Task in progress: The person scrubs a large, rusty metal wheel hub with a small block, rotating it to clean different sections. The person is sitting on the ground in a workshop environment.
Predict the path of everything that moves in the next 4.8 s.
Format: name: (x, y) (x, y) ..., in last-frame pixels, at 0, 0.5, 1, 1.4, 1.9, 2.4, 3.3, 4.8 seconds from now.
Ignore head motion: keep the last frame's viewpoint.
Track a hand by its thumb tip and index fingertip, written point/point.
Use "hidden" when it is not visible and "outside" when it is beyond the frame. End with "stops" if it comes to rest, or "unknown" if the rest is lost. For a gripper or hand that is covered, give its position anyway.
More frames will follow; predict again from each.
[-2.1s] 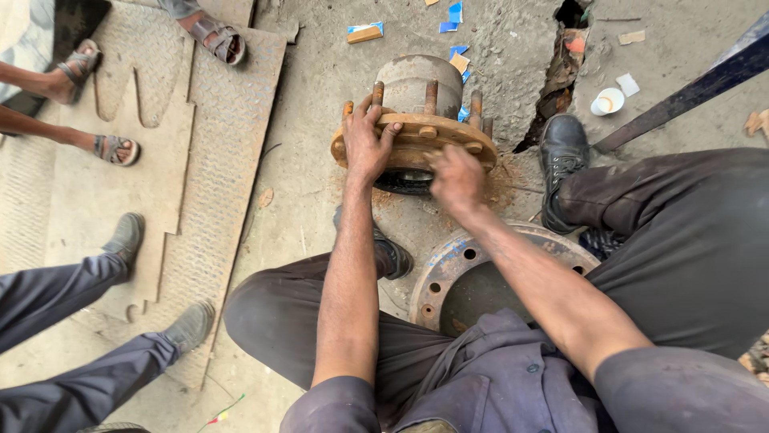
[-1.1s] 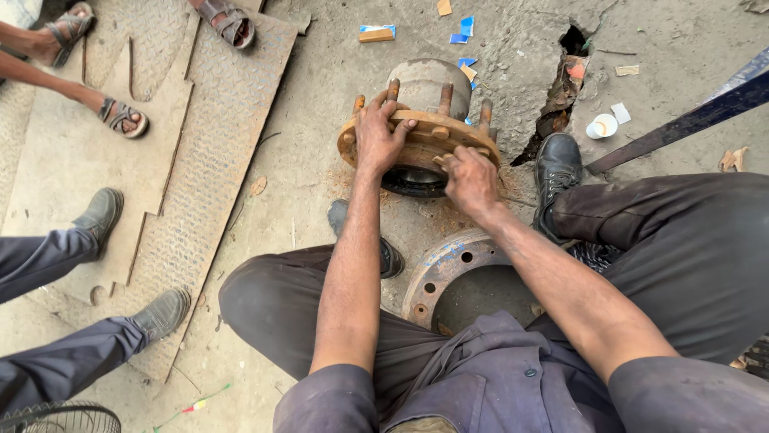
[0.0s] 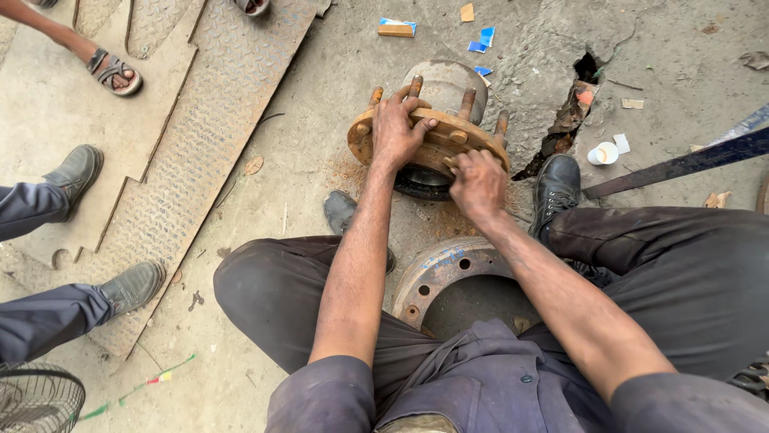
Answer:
rusty metal wheel hub: (430, 133) (432, 133) (433, 133) (434, 135) (435, 135) (442, 136) stops
small tan scrubbing block: (451, 162) (453, 163) (442, 157) (459, 162) (436, 155) (464, 174) (471, 184) (459, 178)
right hand: (464, 166)/(458, 162) (467, 171)/(461, 162) (455, 164)/(450, 159) (465, 171)/(468, 167) (438, 162)/(439, 157) (463, 181)/(467, 177) (465, 186)/(466, 186) (454, 183)/(453, 178)

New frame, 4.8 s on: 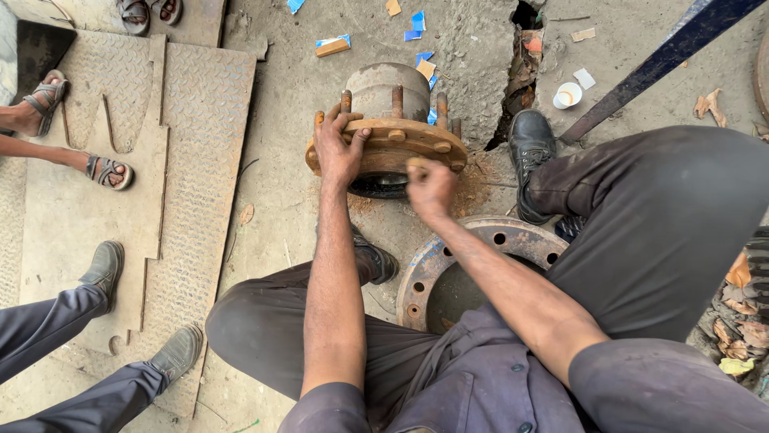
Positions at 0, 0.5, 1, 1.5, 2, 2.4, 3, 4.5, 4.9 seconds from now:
small tan scrubbing block: (417, 165) (435, 172) (436, 174) (422, 164) (433, 187) (434, 181) (434, 178) (438, 172) (431, 171)
right hand: (414, 171)/(412, 167) (429, 174)/(433, 178) (427, 170)/(432, 175) (415, 168)/(417, 166) (429, 179)/(430, 186) (436, 188)/(439, 184) (434, 184)/(434, 185) (433, 171)/(439, 173) (432, 173)/(434, 176)

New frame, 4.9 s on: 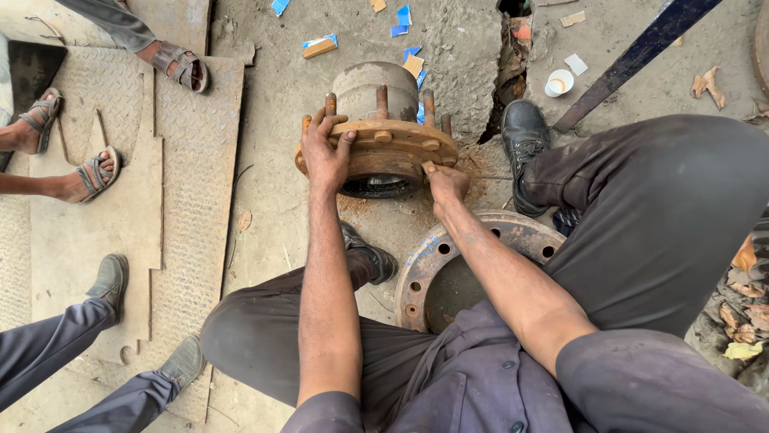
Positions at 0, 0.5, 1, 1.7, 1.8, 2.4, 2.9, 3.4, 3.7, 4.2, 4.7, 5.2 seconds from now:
rusty metal wheel hub: (376, 133) (378, 134) (378, 132) (374, 135) (376, 134) (374, 134) (367, 145) (359, 138) (367, 140) (394, 134) stops
small tan scrubbing block: (429, 167) (432, 178) (427, 166) (428, 173) (429, 169) (429, 171) (422, 159) (414, 145) (425, 154) (441, 179) (447, 172) (446, 173)
left hand: (355, 131)/(343, 117) (354, 133)/(343, 119) (355, 132)/(343, 117) (349, 137)/(339, 121) (352, 135)/(341, 121) (352, 133)/(341, 119) (352, 128)/(337, 116) (348, 116)/(330, 105) (352, 123)/(333, 111) (367, 135)/(359, 120) stops
right hand: (429, 169)/(432, 171) (438, 182)/(438, 180) (426, 167)/(426, 170) (427, 168)/(426, 178) (429, 170)/(427, 176) (425, 171)/(426, 176) (422, 164)/(427, 176) (405, 143)/(415, 144) (418, 148)/(427, 149) (436, 175)/(439, 179) stops

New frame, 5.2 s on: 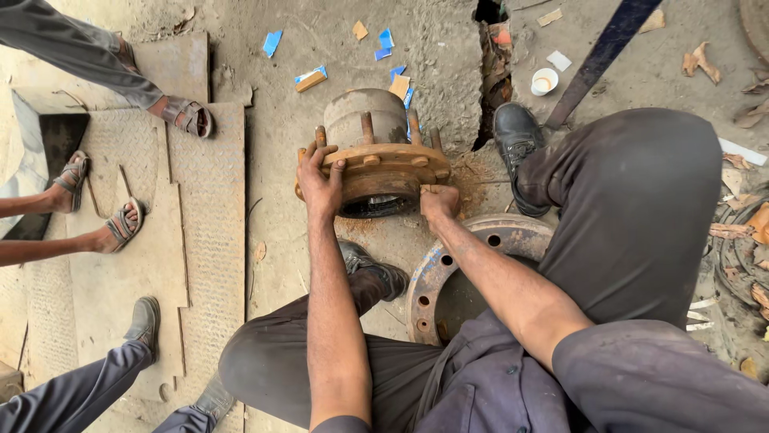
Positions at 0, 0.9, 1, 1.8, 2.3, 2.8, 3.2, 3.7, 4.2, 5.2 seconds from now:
small tan scrubbing block: (428, 190) (405, 185) (401, 186) (394, 182) (393, 180) (403, 184) (409, 185) (407, 180) (401, 183) (365, 170)
right hand: (424, 192)/(423, 194) (401, 187)/(402, 181) (400, 186)/(401, 182) (391, 186)/(390, 183) (392, 182)/(393, 180) (401, 183)/(403, 182) (402, 181)/(404, 181) (400, 175)/(405, 177) (399, 180)/(402, 176) (361, 175)/(365, 174)

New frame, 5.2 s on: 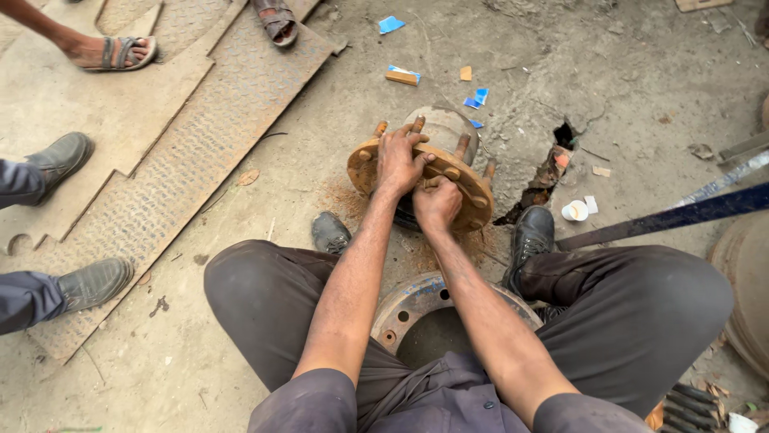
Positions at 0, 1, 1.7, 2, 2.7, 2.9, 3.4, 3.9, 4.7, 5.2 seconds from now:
rusty metal wheel hub: (424, 170) (421, 177) (421, 177) (416, 169) (416, 172) (418, 172) (416, 167) (424, 170) (431, 156) (437, 158)
small tan scrubbing block: (429, 184) (418, 204) (399, 191) (416, 186) (372, 178) (390, 177) (391, 172) (366, 181) (377, 175) (407, 160)
left hand: (434, 159)/(425, 138) (396, 204)/(392, 195) (395, 203)/(391, 193) (410, 207)/(409, 186) (372, 182)/(372, 183) (390, 184)/(392, 180) (388, 179)/(390, 175) (369, 188)/(366, 185) (370, 178)/(374, 181) (404, 168)/(403, 171)
right hand: (423, 185)/(426, 187) (419, 196)/(424, 197) (440, 157)/(440, 146) (404, 150)/(413, 144) (403, 147)/(424, 146) (405, 146)/(425, 147) (402, 145)/(419, 141) (406, 144)/(422, 142) (412, 145)/(436, 146) (419, 140)/(441, 146)

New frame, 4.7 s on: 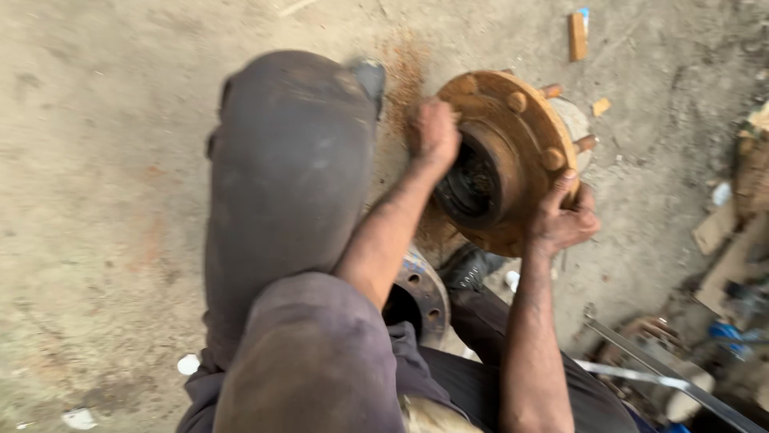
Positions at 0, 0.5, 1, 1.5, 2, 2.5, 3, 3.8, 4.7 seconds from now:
rusty metal wheel hub: (505, 161) (505, 168) (505, 171) (505, 185) (511, 176) (514, 178) (512, 176) (511, 177) (507, 171)
small tan scrubbing block: (455, 118) (511, 153) (501, 147) (454, 132) (490, 122) (469, 122) (466, 118) (456, 119) (470, 119)
left hand: (446, 111)/(447, 119) (497, 154)/(496, 156) (493, 145)/(487, 144) (452, 134)/(444, 141) (486, 121)/(485, 119) (457, 125)/(461, 124) (460, 121)/(459, 119) (452, 118)/(446, 115) (472, 119)/(464, 113)
right hand: (568, 172)/(565, 189) (577, 176)/(567, 193) (575, 183)/(566, 197) (569, 194)/(569, 206) (575, 183)/(570, 204) (578, 184)/(571, 201) (577, 181)/(572, 200) stops

